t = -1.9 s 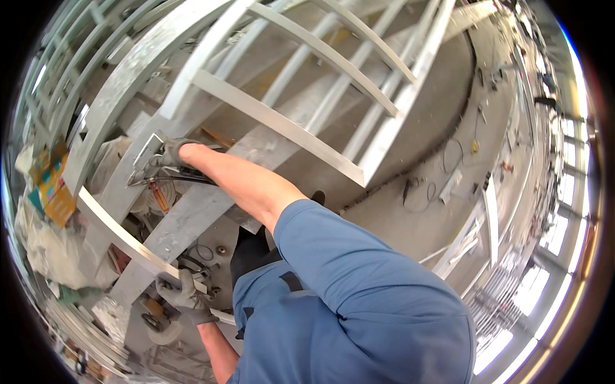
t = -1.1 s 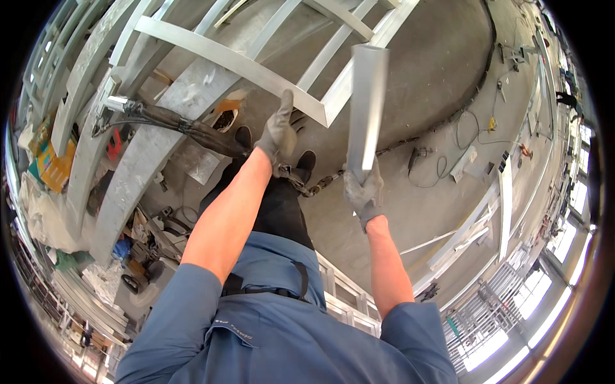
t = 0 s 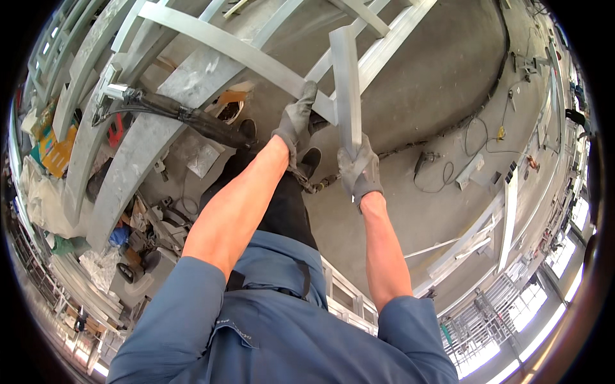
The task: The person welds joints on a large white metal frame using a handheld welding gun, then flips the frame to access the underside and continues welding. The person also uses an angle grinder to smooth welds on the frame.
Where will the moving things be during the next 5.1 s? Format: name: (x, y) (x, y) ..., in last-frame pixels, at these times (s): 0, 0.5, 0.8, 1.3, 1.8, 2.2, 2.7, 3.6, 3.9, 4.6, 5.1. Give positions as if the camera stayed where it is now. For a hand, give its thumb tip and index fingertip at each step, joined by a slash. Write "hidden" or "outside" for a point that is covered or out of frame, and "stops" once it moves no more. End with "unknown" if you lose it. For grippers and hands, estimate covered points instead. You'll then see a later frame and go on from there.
short rectangular metal tube: (347, 98) (418, 99) (353, 101) (447, 112) (356, 101) (395, 117) (298, 87) (105, 176) stops
handheld welding gun: (118, 93) (118, 93) (118, 93) (118, 93) (118, 93) (118, 93) (118, 93) (104, 96) (154, 81) (459, 207) (415, 209)
large white metal frame: (279, 19) (279, 24) (279, 26) (272, 29) (281, 23) (297, 30) stops
left hand: (310, 84)/(322, 96) (320, 92)/(319, 95) (321, 86)/(324, 92) (320, 89)/(322, 95) (333, 101)/(324, 99) (341, 118)/(320, 104) (297, 192)/(311, 161) (125, 209)/(120, 212) (164, 179)/(167, 173) (329, 110)/(313, 102) (331, 112)/(317, 102)
right hand: (344, 149)/(355, 134) (372, 146)/(380, 133) (346, 156)/(354, 145) (362, 148)/(371, 128) (349, 153)/(358, 139) (363, 160)/(369, 154) (292, 150)/(302, 135) (115, 115)/(129, 94) (182, 133)/(193, 93) (450, 241)/(436, 211) (408, 240)/(396, 223)

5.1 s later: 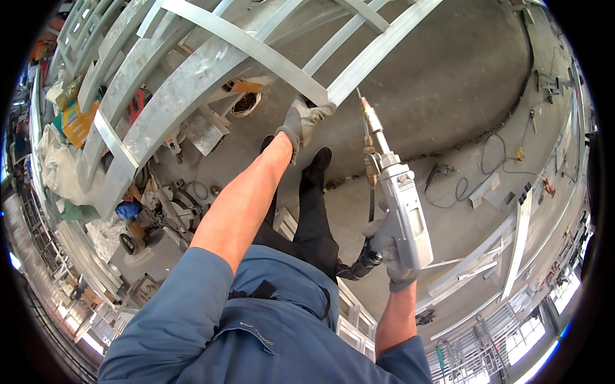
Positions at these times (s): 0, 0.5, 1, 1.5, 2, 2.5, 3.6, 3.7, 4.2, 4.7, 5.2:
handheld welding gun: (401, 202) (373, 178) (356, 167) (356, 164) (354, 165) (356, 167) (359, 181) (359, 181) (365, 192) (434, 110) (393, 74)
left hand: (331, 102)/(320, 93) (339, 107)/(326, 95) (327, 118)/(329, 99) (325, 121)/(331, 102) (324, 120)/(326, 109) (320, 120)/(324, 110) (311, 130)/(319, 114) (311, 129)/(317, 115) (284, 118)/(284, 104) (225, 54)/(193, 38) (248, 64)/(213, 38)
right hand: (390, 234)/(381, 216) (355, 213)/(347, 211) (342, 197)/(336, 202) (341, 199)/(342, 187) (340, 196)/(340, 189) (342, 194)/(343, 188) (346, 208)/(345, 199) (346, 208)/(345, 200) (354, 225)/(352, 214) (431, 141)/(419, 126) (408, 99)/(405, 108)

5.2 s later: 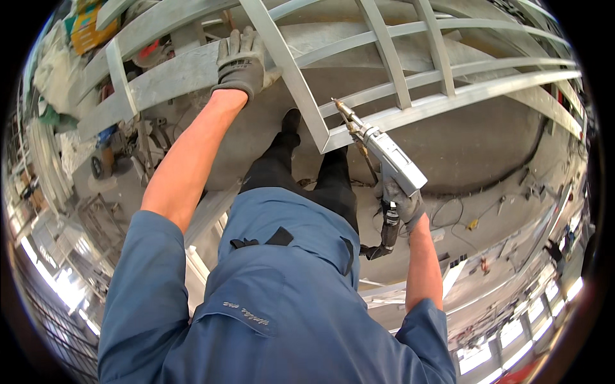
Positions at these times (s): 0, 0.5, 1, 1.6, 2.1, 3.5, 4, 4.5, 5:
handheld welding gun: (386, 156) (381, 140) (375, 143) (375, 145) (375, 149) (362, 89) (361, 91) (358, 96) (362, 102)
left hand: (276, 72)/(256, 31) (274, 76)/(256, 30) (273, 75)/(257, 30) (261, 56)/(258, 32) (261, 57)/(256, 32) (263, 72)/(263, 35) (263, 70)/(261, 35) (264, 57)/(259, 36) (264, 57)/(262, 37)
right hand: (386, 181)/(382, 179) (388, 156)/(382, 164) (383, 161)/(376, 165) (380, 165)/(376, 166) (382, 172)/(376, 167) (365, 106)/(358, 113) (364, 111)/(361, 122) (363, 116)/(358, 122) (370, 118)/(364, 121)

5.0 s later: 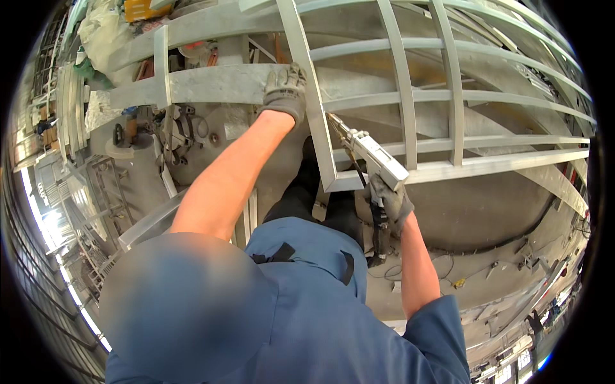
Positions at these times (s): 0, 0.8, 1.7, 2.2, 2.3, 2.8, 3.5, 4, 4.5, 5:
handheld welding gun: (373, 157) (362, 84) (359, 93) (369, 100) (381, 80) (352, 23) (349, 25) (348, 25) (349, 30) (391, 113)
left hand: (299, 90)/(301, 70) (296, 101)/(301, 72) (299, 105)/(302, 76) (302, 94)/(302, 73) (301, 94)/(301, 74) unknown
right hand: (375, 174)/(370, 174) (362, 102)/(357, 109) (356, 110)/(354, 117) (367, 119)/(364, 116) (382, 103)/(373, 100) (350, 35)/(344, 46) (348, 38)/(343, 49) (347, 39)/(344, 51) (346, 47)/(343, 52) (388, 133)/(379, 133)

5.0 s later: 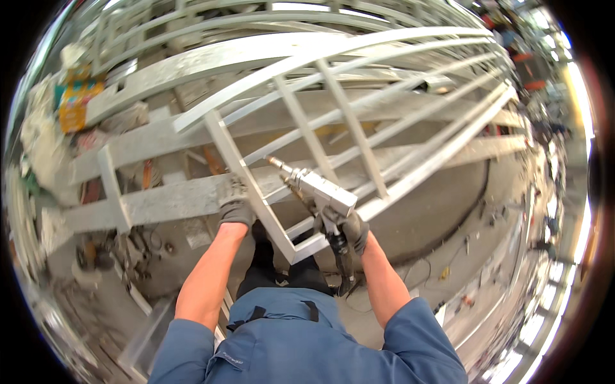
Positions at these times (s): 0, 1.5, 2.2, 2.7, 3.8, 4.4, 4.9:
handheld welding gun: (320, 190) (469, 263) (472, 249) (477, 238) (499, 235) (519, 202) (524, 175)
large white metal frame: (365, 120) (472, 92) (487, 97) (486, 113) (479, 122) (499, 120) (505, 135)
left hand: (246, 198)/(240, 177) (452, 100)/(442, 86) (456, 109)/(449, 103) (453, 119)/(447, 112) (460, 130)/(455, 119) (486, 144)/(485, 130) (496, 161)/(491, 155)
right hand: (323, 206)/(317, 208) (477, 259)/(471, 259) (468, 248)/(462, 249) (475, 237)/(469, 236) (497, 237)/(491, 237) (519, 205)/(514, 204) (531, 180)/(528, 180)

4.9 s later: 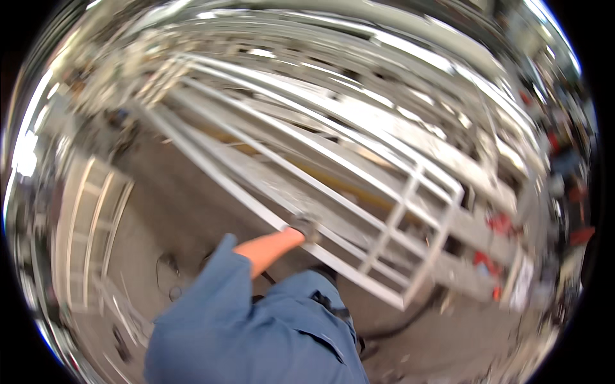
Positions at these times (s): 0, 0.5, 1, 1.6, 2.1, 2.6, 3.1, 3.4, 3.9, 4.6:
handheld welding gun: (397, 318) (444, 273) (478, 225) (471, 227) (481, 218) (486, 216) (483, 222) (477, 234) (491, 222) (478, 222)
large white metal frame: (303, 173) (279, 143) (359, 184) (373, 181) (375, 184) (375, 180) (369, 181) (372, 180) (379, 178) (379, 178)
left hand: (315, 235)/(316, 223) (339, 244)/(334, 231) (355, 222)/(346, 205) (399, 207)/(392, 187) (402, 207)/(389, 190) (403, 208)/(389, 189) (403, 208)/(389, 190) (400, 212)/(390, 187) (429, 240)/(424, 214) (466, 266)/(463, 250)
right hand: (436, 348)/(434, 345) (449, 267)/(447, 263) (473, 240)/(472, 234) (468, 239)/(464, 240) (474, 227)/(469, 231) (481, 224)/(477, 225) (476, 228)/(470, 231) (469, 242)/(464, 246) (484, 226)/(477, 230) (470, 232)/(476, 226)

